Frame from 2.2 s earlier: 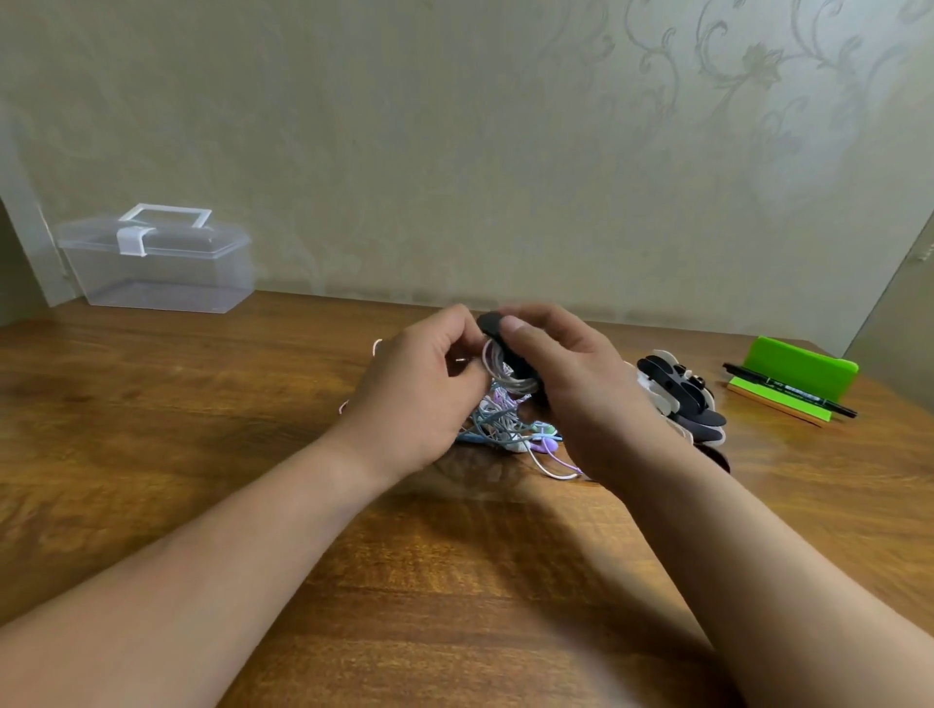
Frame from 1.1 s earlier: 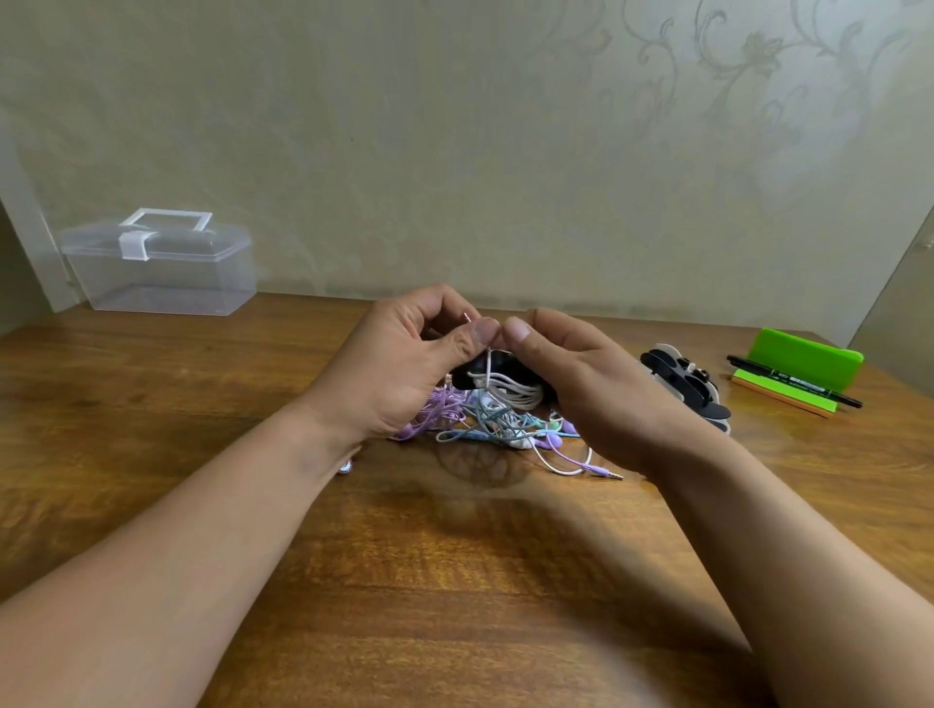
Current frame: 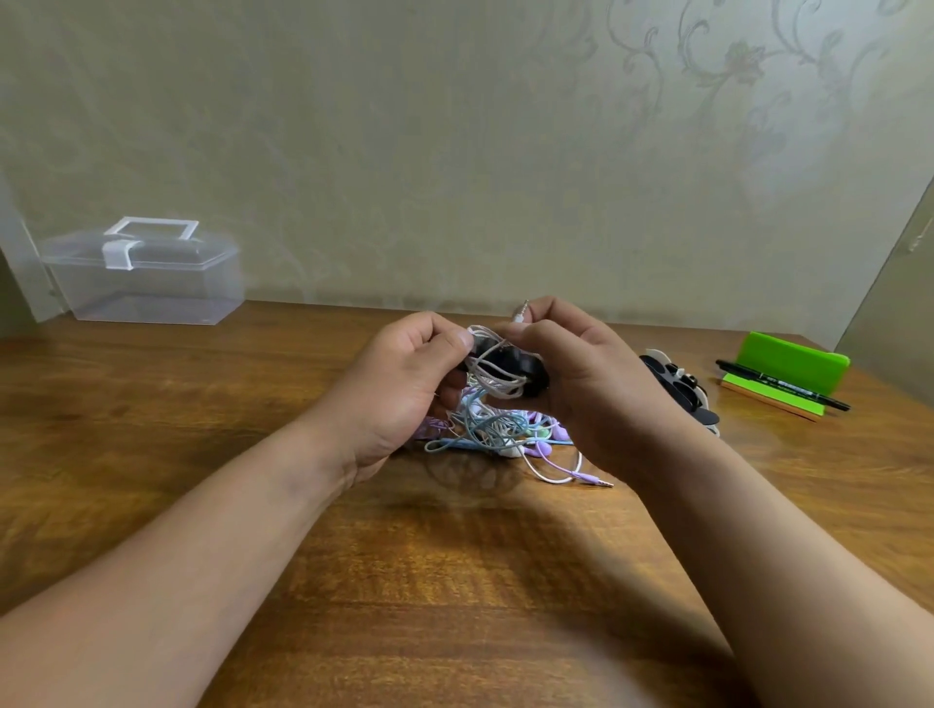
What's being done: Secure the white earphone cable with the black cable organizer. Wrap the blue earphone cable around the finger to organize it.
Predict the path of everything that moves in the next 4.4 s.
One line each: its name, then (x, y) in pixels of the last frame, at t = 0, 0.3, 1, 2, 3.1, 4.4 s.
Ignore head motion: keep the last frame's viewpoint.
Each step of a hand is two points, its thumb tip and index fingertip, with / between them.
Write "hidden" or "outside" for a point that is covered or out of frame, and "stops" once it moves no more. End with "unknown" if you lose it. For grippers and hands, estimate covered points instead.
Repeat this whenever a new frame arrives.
black cable organizer with coiled white earphones: (499, 365) (493, 351) (499, 358) (232, 394) (243, 406) (243, 406)
blue earphones: (486, 429) (486, 429) (486, 429) (486, 429) (481, 417) (511, 350)
left hand: (463, 337)/(471, 357) (470, 328)/(485, 333) (494, 365)/(488, 339) (213, 361)/(220, 373) (434, 441)/(465, 389) (441, 385)/(464, 400)
right hand: (504, 333)/(514, 340) (501, 325)/(507, 337) (505, 334)/(521, 340) (454, 338)/(442, 359) (466, 467)/(475, 426) (534, 318)/(509, 328)

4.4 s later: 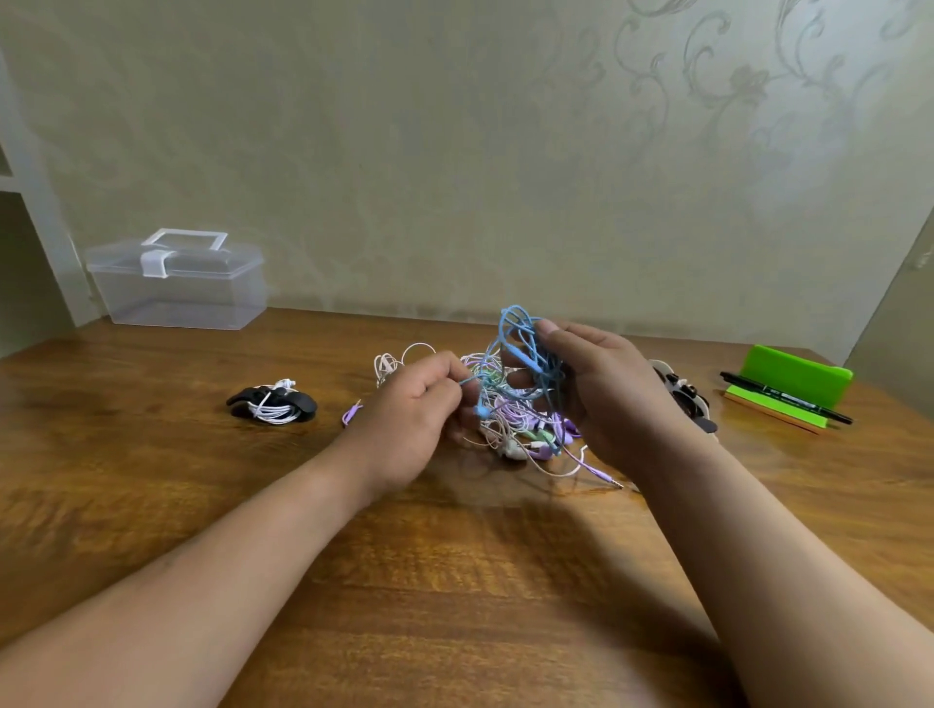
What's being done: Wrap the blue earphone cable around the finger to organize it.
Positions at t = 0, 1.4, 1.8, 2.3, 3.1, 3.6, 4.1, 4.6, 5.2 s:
blue earphones: (518, 358) (458, 485) (486, 444) (495, 438) (482, 461) (561, 467) (561, 494) (577, 483) (457, 455)
left hand: (451, 390)/(472, 404) (503, 429)/(523, 438) (488, 403)/(488, 403) (470, 383)/(465, 405) (439, 371)/(434, 393) (413, 321)/(416, 359) (429, 360)/(418, 405) (484, 400)/(467, 397) (413, 330)/(390, 376)
right hand: (539, 327)/(515, 337) (554, 325)/(541, 304) (517, 362)/(509, 345) (528, 365)/(516, 348) (493, 393)/(507, 390) (481, 387)/(505, 435) (499, 379)/(513, 403) (506, 351)/(511, 367) (514, 406)/(524, 435)

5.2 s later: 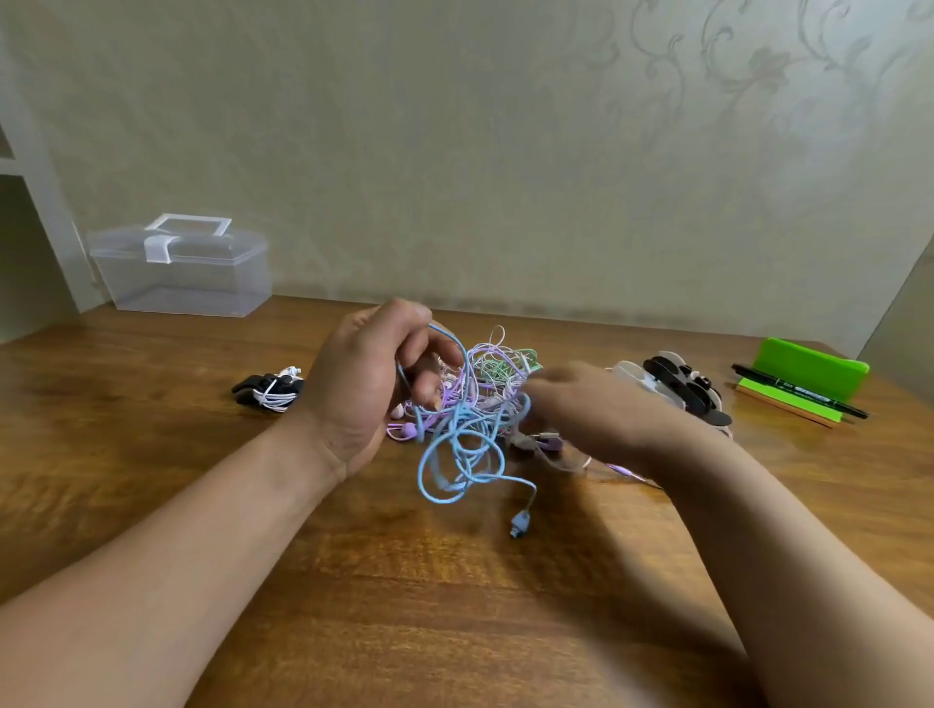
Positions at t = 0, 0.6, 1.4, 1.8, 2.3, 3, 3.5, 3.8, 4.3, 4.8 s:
blue earphones: (464, 445) (515, 417) (509, 388) (484, 372) (426, 423) (575, 465) (552, 476) (537, 456) (505, 366) (461, 404)
left hand: (423, 317)/(399, 363) (376, 294)/(347, 348) (434, 297)/(450, 355) (337, 270)/(362, 311) (379, 273)/(427, 307) (497, 346)/(522, 331) (467, 333)/(474, 361) (394, 363)/(399, 266) (437, 326)/(431, 358) (432, 302)/(428, 326)
right hand: (524, 396)/(534, 426) (484, 378)/(496, 396) (505, 346)/(510, 362) (556, 406)/(569, 433) (486, 361)/(472, 376) (478, 357)/(484, 394) (465, 391)/(473, 420) (480, 390)/(483, 421) (565, 312)/(552, 367) (512, 330)/(486, 338)

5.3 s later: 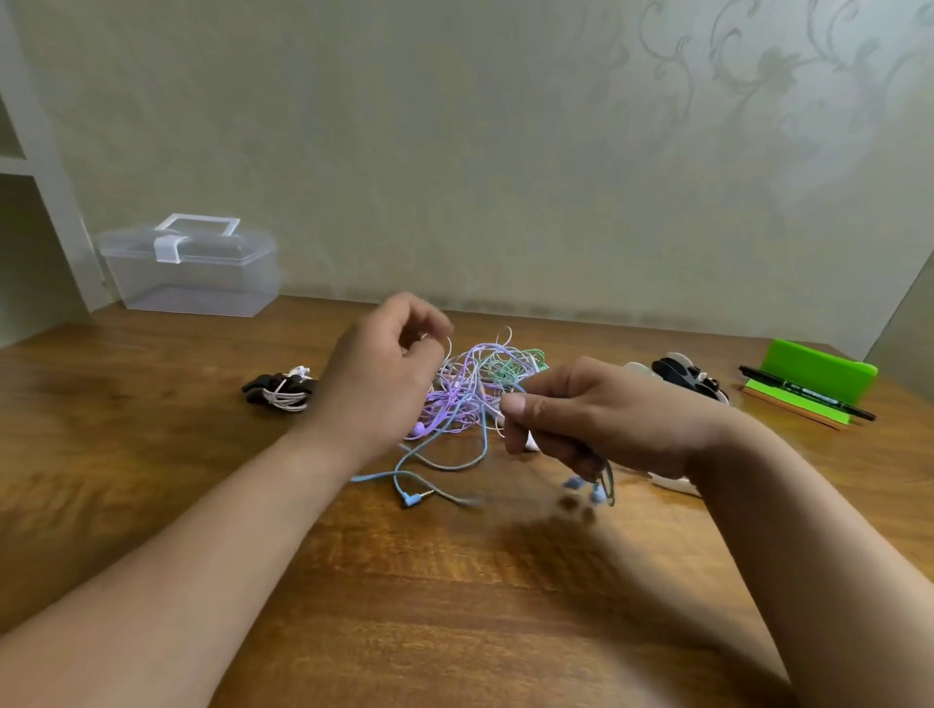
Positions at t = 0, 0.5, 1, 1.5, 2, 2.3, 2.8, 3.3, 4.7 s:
blue earphones: (482, 435) (520, 412) (500, 386) (523, 385) (447, 375) (445, 375) (469, 375) (476, 387) (506, 441)
left hand: (430, 345)/(446, 342) (488, 330)/(451, 372) (465, 371)/(450, 369) (498, 355)/(503, 406) (394, 312)/(393, 350) (352, 282)/(379, 315) (421, 296)/(463, 322) (419, 294)/(466, 309) (516, 355)/(536, 400)
right hand: (508, 399)/(518, 449) (526, 378)/(502, 405) (550, 334)/(562, 372) (531, 339)/(524, 377) (528, 377)/(577, 412) (567, 448)/(608, 445) (525, 340)/(500, 356) (506, 388)/(469, 391) (583, 287)/(581, 340)

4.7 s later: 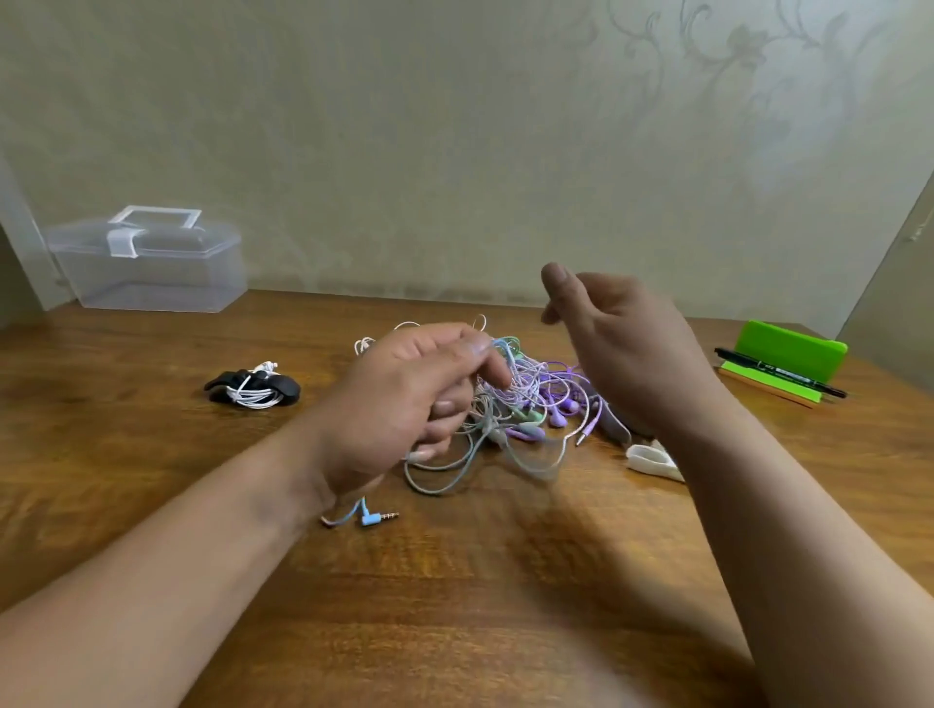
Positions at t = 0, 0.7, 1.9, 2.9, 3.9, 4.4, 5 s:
blue earphones: (474, 431) (466, 406) (497, 409) (438, 351) (451, 352) (453, 324) (486, 383)
left hand: (481, 341)/(502, 387) (460, 372)/(498, 402) (487, 405)/(516, 415) (435, 351)/(452, 293) (440, 369)/(482, 325) (453, 351)/(493, 291) (474, 414)/(517, 402)
right hand: (550, 269)/(551, 324) (553, 259)/(548, 305) (554, 288)/(552, 307) (456, 376)/(472, 399) (466, 355)/(483, 380) (467, 346)/(452, 365) (493, 318)/(506, 333)

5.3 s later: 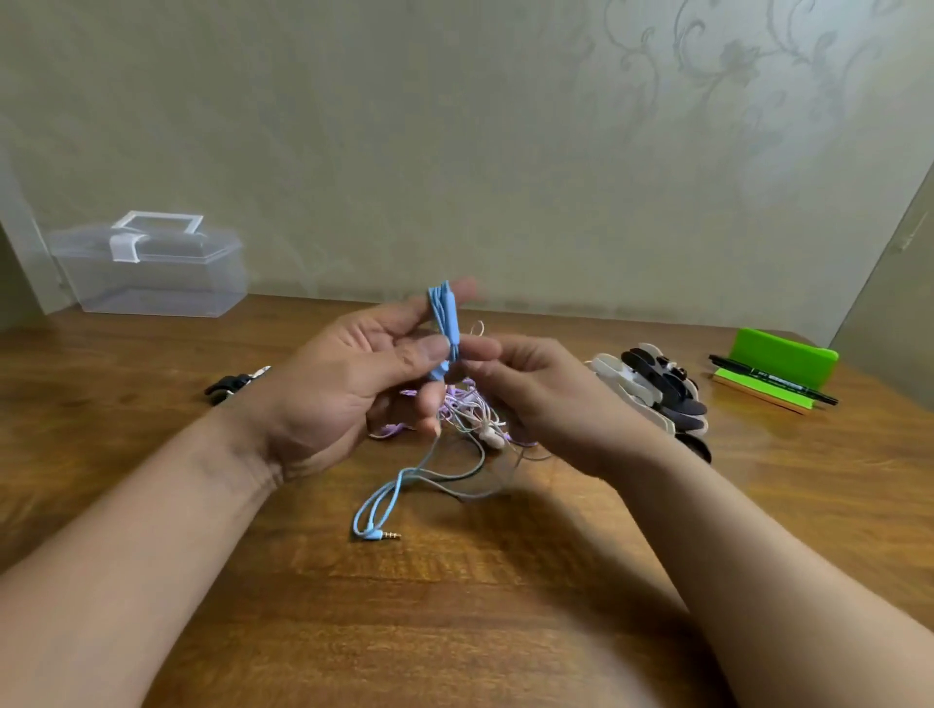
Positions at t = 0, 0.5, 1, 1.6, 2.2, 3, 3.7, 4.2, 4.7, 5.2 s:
blue earphones: (444, 327) (451, 359) (472, 343) (456, 367) (481, 393) (477, 368) (430, 342) (465, 383) (471, 400) (422, 318)
left hand: (452, 352)/(482, 296) (436, 387)/(484, 360) (468, 381)/(513, 321) (445, 397)/(474, 402) (467, 417)/(489, 444) (464, 371)/(512, 360) (426, 370)/(463, 352) (447, 416)/(473, 421) (451, 427)/(478, 430) (428, 336)/(453, 300)
right hand: (466, 355)/(445, 369) (464, 382)/(473, 394) (467, 345)/(464, 358) (466, 372)/(481, 375) (484, 345)/(487, 361) (482, 342)/(480, 357) (449, 401)/(476, 426) (482, 356)/(483, 370) (491, 347)/(476, 338) (449, 373)/(429, 383)

